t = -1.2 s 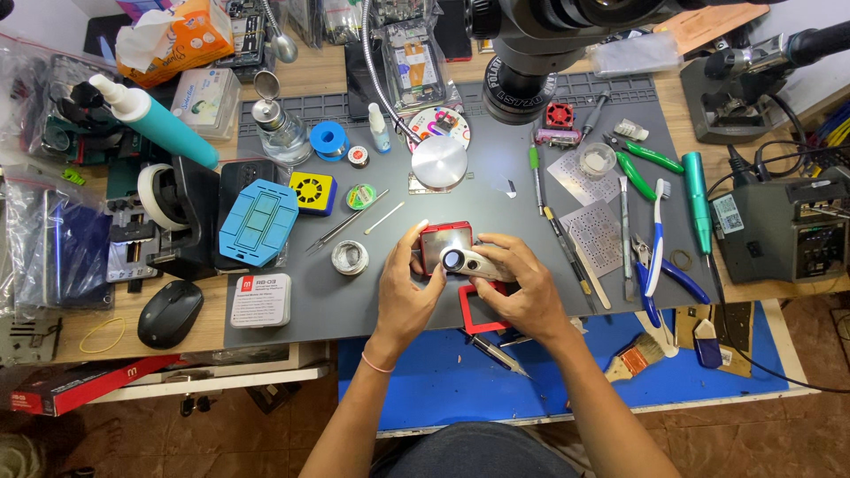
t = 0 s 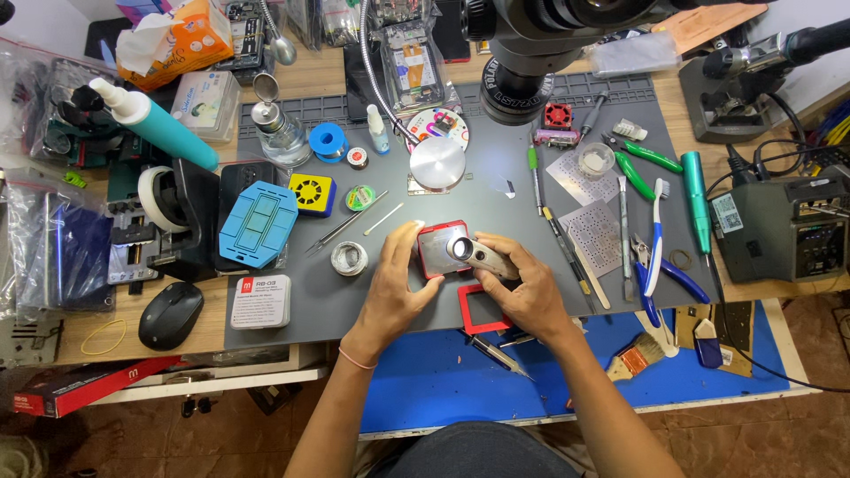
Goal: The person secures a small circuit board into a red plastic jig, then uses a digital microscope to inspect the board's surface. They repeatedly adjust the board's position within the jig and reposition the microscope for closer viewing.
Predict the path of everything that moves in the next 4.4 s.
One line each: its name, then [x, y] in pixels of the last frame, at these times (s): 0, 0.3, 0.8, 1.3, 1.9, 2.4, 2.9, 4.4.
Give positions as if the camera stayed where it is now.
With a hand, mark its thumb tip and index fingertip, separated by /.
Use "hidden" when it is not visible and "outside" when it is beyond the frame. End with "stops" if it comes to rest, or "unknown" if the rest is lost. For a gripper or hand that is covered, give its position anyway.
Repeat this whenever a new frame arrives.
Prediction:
left hand: [441, 280]/[423, 222] [441, 277]/[432, 226] [437, 276]/[444, 260] stops

